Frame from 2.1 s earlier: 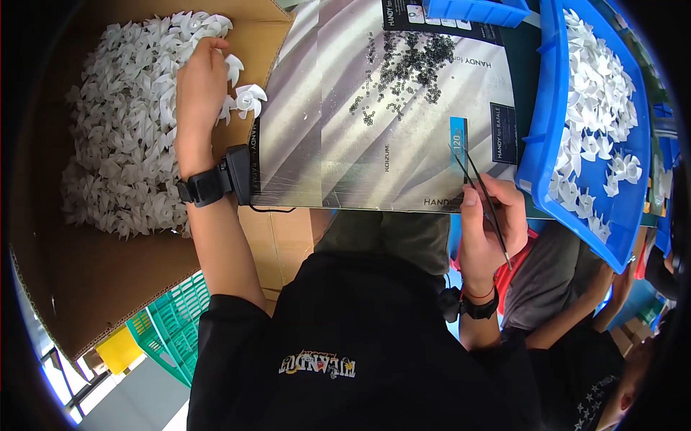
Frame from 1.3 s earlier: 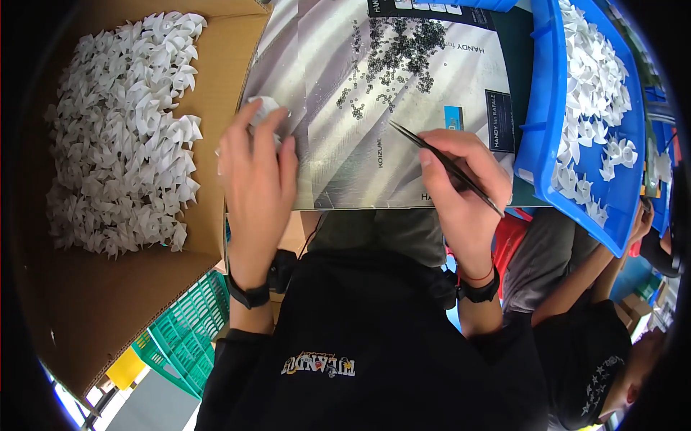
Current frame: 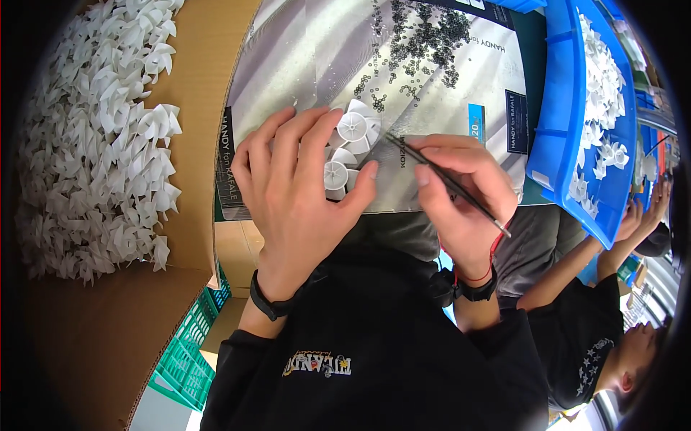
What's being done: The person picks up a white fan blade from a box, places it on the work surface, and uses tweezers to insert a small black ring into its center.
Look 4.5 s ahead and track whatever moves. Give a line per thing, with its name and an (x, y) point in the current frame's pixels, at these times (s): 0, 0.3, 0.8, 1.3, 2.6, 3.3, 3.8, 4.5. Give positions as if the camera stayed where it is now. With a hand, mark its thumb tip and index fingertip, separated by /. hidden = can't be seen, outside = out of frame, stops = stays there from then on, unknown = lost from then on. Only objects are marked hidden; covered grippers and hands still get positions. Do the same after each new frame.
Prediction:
black tweezers: (448, 181) (429, 179) (426, 179) (427, 179) (574, 237) (474, 159) (471, 167) (427, 211)
white fan blade: (356, 126) (359, 128) (360, 127) (358, 126) (521, 133) hidden hidden hidden
white fan blade: (337, 175) (340, 174) (340, 174) (340, 174) (349, 164) (358, 172) (361, 169) (365, 162)
left hand: (362, 162)/(340, 113) (357, 163)/(342, 113) (365, 161)/(345, 115) (365, 161)/(345, 117) (370, 173)/(347, 119) (358, 184)/(359, 153) (362, 180)/(359, 151) (364, 176)/(358, 144)
right hand: (423, 169)/(432, 152) (405, 175)/(412, 158) (401, 173)/(407, 155) (397, 170)/(402, 152) (554, 197)/(568, 188) (451, 146)/(458, 135) (446, 157)/(454, 142) (407, 209)/(412, 191)

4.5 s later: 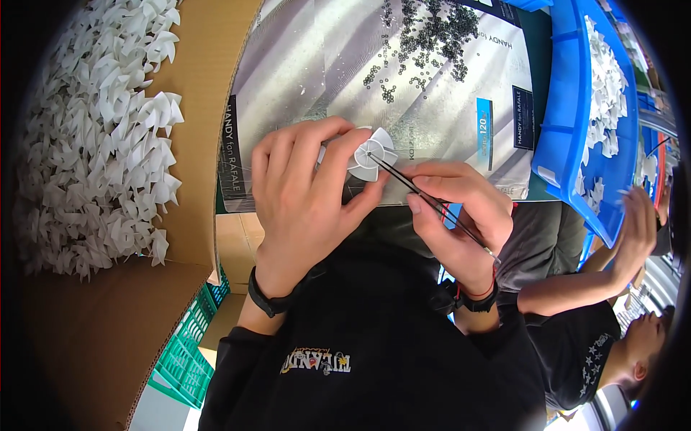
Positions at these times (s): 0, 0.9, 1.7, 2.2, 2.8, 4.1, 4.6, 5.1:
black tweezers: (434, 205) (441, 209) (552, 228) (478, 156) (451, 192) (598, 247) (498, 158) (489, 164)
white fan blade: hidden hidden (328, 160) (383, 148) (383, 146) (555, 121) hidden hidden
left hand: (368, 169)/(364, 136) (368, 169)/(364, 137) (339, 181)/(317, 125) (385, 170)/(386, 117) (387, 168)/(387, 115) (381, 175)/(371, 120) (291, 140)/(263, 106) (205, 113)/(180, 83)
right hand: (413, 202)/(419, 184) (418, 204)/(423, 185) (526, 189)/(542, 178) (453, 141)/(458, 133) (433, 189)/(440, 173) (571, 185)/(584, 179) (482, 151)/(496, 140) (466, 148)/(483, 139)

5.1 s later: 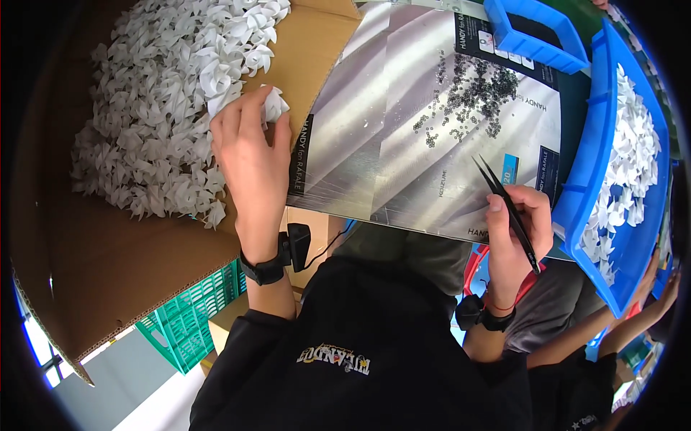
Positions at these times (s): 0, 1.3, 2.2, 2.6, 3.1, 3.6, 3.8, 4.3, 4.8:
black tweezers: (510, 213) (506, 214) (495, 194) (471, 178) (469, 176) (470, 175) (470, 175) (450, 210) (441, 212)
white fan blade: (270, 105) (393, 145) (359, 160) (379, 167) (384, 170) (384, 170) (384, 170) (389, 166) (391, 167)
white fan blade: hidden (368, 167) (317, 162) hidden hidden hidden hidden hidden hidden
left hand: (285, 119)/(270, 90) (396, 164)/(396, 143) (369, 187)/(351, 137) (393, 177)/(385, 141) (394, 176)/(389, 144) (391, 178)/(386, 142) (391, 178)/(387, 141) (396, 184)/(383, 134) (396, 183)/(384, 134)
right hand: (492, 196)/(508, 190) (487, 199)/(501, 190) (481, 199)/(494, 181) (458, 178)/(464, 166) (454, 173)/(461, 163) unknown

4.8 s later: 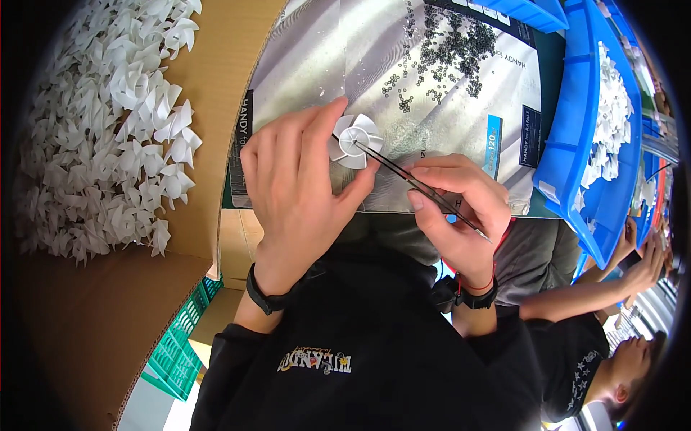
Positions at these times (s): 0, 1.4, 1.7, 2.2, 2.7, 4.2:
black tweezers: (423, 189) (644, 243) (598, 235) (454, 148) (448, 146) (435, 198)
white fan blade: (355, 141) (644, 177) hidden hidden hidden hidden
white fan blade: hidden (289, 157) (349, 147) (377, 149) hidden (373, 144)
left hand: (362, 159)/(345, 103) (313, 187)/(287, 140) (349, 175)/(344, 134) (371, 167)/(374, 131) unknown
right hand: (414, 196)/(418, 175) (643, 233)/(640, 225) (590, 214)/(601, 198) (432, 144)/(443, 132) (428, 142)/(439, 127) (427, 203)/(428, 183)

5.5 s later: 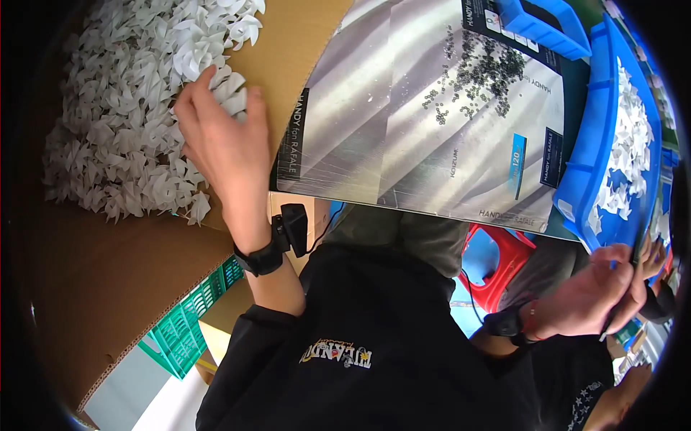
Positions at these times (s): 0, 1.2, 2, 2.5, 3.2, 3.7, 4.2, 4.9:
black tweezers: (628, 275) (528, 212) (515, 206) (501, 191) (486, 173) (487, 172) (488, 171) (472, 185)
white fan blade: (226, 92) (399, 137) (397, 139) (397, 139) (407, 135) stops
white fan blade: hidden (382, 155) (354, 137) (352, 134) (363, 129) stops
left hand: (251, 91)/(218, 74) (379, 162)/(406, 141) (343, 140)/(329, 93) (370, 164)/(340, 109) (405, 160)/(404, 122) (408, 160)/(407, 123) unknown
right hand: (629, 271)/(633, 263) (514, 212)/(531, 204) (499, 202)/(516, 193) (488, 188)/(500, 175) (471, 165)/(480, 155) (469, 165)/(478, 154) (468, 168)/(478, 154) (457, 189)/(469, 171)

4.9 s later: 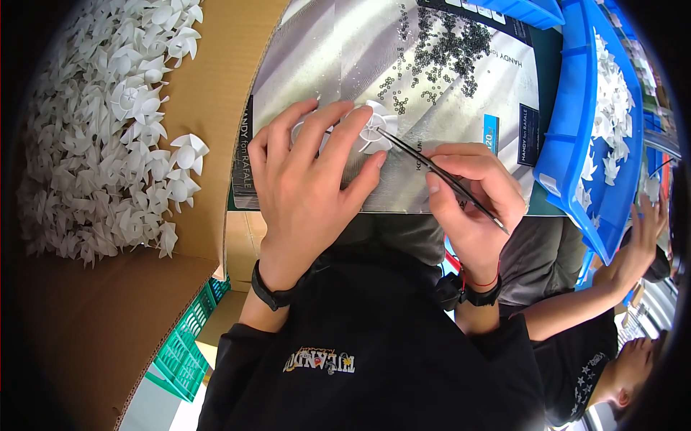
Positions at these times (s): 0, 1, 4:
white fan blade: (312, 136) (312, 136) (371, 138)

